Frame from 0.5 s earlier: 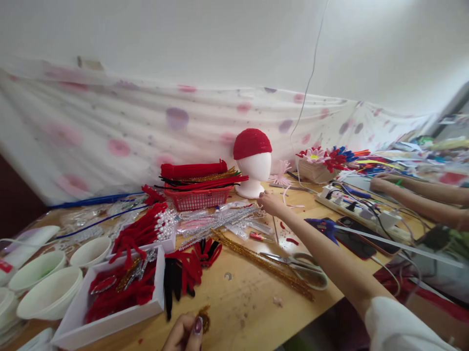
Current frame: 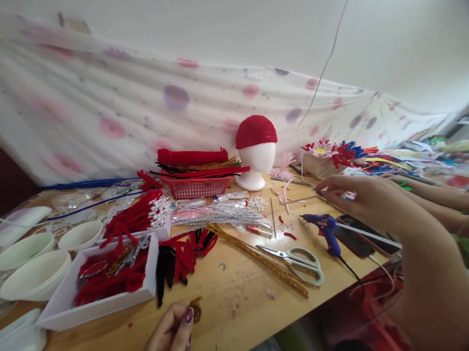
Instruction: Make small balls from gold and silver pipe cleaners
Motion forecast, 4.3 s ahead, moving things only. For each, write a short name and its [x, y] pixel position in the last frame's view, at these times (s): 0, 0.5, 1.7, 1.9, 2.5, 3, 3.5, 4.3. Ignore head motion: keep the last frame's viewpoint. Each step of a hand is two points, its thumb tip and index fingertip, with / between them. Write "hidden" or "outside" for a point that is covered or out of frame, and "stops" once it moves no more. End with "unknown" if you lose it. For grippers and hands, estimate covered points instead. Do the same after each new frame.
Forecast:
small gold pipe cleaner ball: hidden [194, 311] [219, 319] [219, 318] [219, 318] [218, 315] [218, 314] [215, 309]
pale wooden stick: [311, 198] [275, 216] [247, 261] [247, 261] [250, 261] [263, 263] [268, 262] [267, 263]
right hand: [323, 196]/[315, 196] [267, 215]/[266, 217] [242, 248]/[242, 270] [243, 248]/[241, 271] [247, 250]/[243, 273] [259, 259]/[249, 283] [263, 257]/[252, 279] [261, 260]/[249, 282]

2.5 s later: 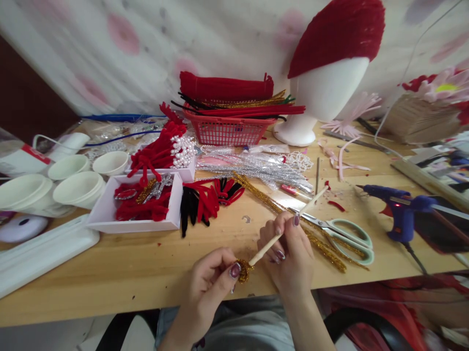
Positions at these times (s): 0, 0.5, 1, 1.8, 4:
small gold pipe cleaner ball: [242, 270] [241, 266] [241, 265] [239, 260] [219, 251]
pale wooden stick: [288, 225] [312, 234] [319, 234] [318, 235] hidden
left hand: [237, 263]/[234, 282] [234, 259]/[232, 279] [236, 260]/[231, 281] [237, 255]/[232, 276] [224, 250]/[224, 266]
right hand: [289, 213]/[279, 237] [308, 228]/[287, 251] [314, 227]/[291, 247] [310, 230]/[287, 249] unknown

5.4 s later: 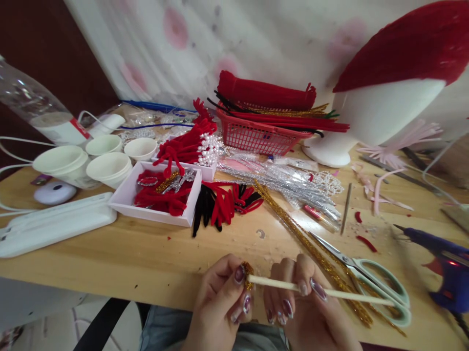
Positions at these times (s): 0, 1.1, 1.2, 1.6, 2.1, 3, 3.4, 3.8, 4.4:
small gold pipe cleaner ball: [248, 276] [257, 295] [255, 293] [252, 296] [258, 297] [257, 311] [257, 317] [253, 317] [253, 323]
pale wooden stick: [319, 292] [318, 306] [314, 306] [307, 309] [310, 310] [310, 315] [304, 293] [303, 311] [299, 311]
left hand: [245, 274]/[244, 282] [249, 286]/[247, 304] [246, 285]/[246, 302] [244, 289]/[240, 306] [252, 287]/[248, 308] unknown
right hand: [316, 281]/[303, 296] [332, 280]/[317, 325] [318, 281]/[305, 314] [305, 293]/[294, 291] [313, 297]/[306, 292] [310, 319]/[309, 301] [299, 271]/[291, 269] [297, 299]/[288, 280] [301, 315]/[289, 317]

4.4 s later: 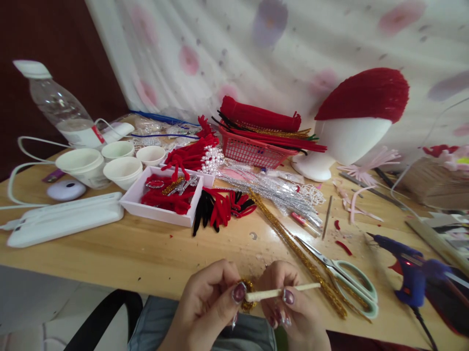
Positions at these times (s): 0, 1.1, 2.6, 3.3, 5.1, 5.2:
small gold pipe cleaner ball: [247, 294] [237, 282] [239, 275] [240, 278] [241, 276] [245, 282]
pale wooden stick: [284, 292] [284, 289] hidden [269, 319] hidden [324, 278]
left hand: [243, 283]/[236, 307] [236, 273]/[227, 301] [240, 268]/[235, 287] [242, 268]/[233, 286] [242, 265]/[233, 291] [244, 270]/[234, 300]
right hand: [284, 292]/[275, 299] [279, 288]/[275, 287] unknown

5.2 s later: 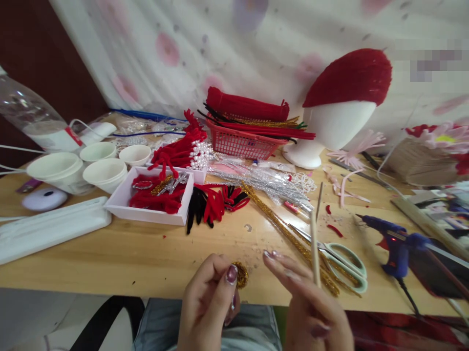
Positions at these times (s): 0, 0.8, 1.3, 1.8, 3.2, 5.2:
small gold pipe cleaner ball: [240, 275] [252, 281] [256, 281] [256, 277] [243, 273] hidden
pale wooden stick: [316, 263] [307, 284] [305, 283] [310, 285] [291, 285] hidden
left hand: [237, 264]/[230, 293] [254, 277]/[254, 300] [263, 286]/[260, 272] [264, 277]/[258, 266] [241, 265]/[244, 262] unknown
right hand: [324, 341]/[278, 279] [257, 286]/[268, 283] [267, 281]/[278, 294] [272, 275]/[277, 286] [256, 287]/[274, 300] unknown

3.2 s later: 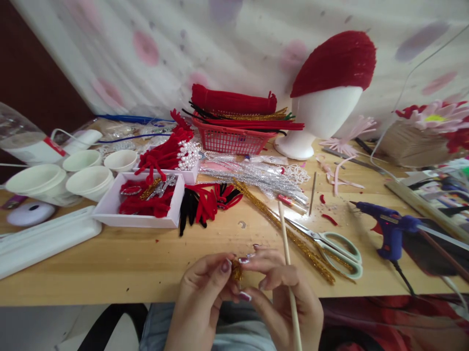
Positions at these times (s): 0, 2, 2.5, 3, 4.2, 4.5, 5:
small gold pipe cleaner ball: [236, 270] hidden hidden hidden [231, 233] stops
pale wooden stick: [289, 276] hidden hidden [288, 188] [316, 197] stops
gold pipe cleaner: hidden hidden hidden hidden [264, 205] [261, 216] [278, 174]

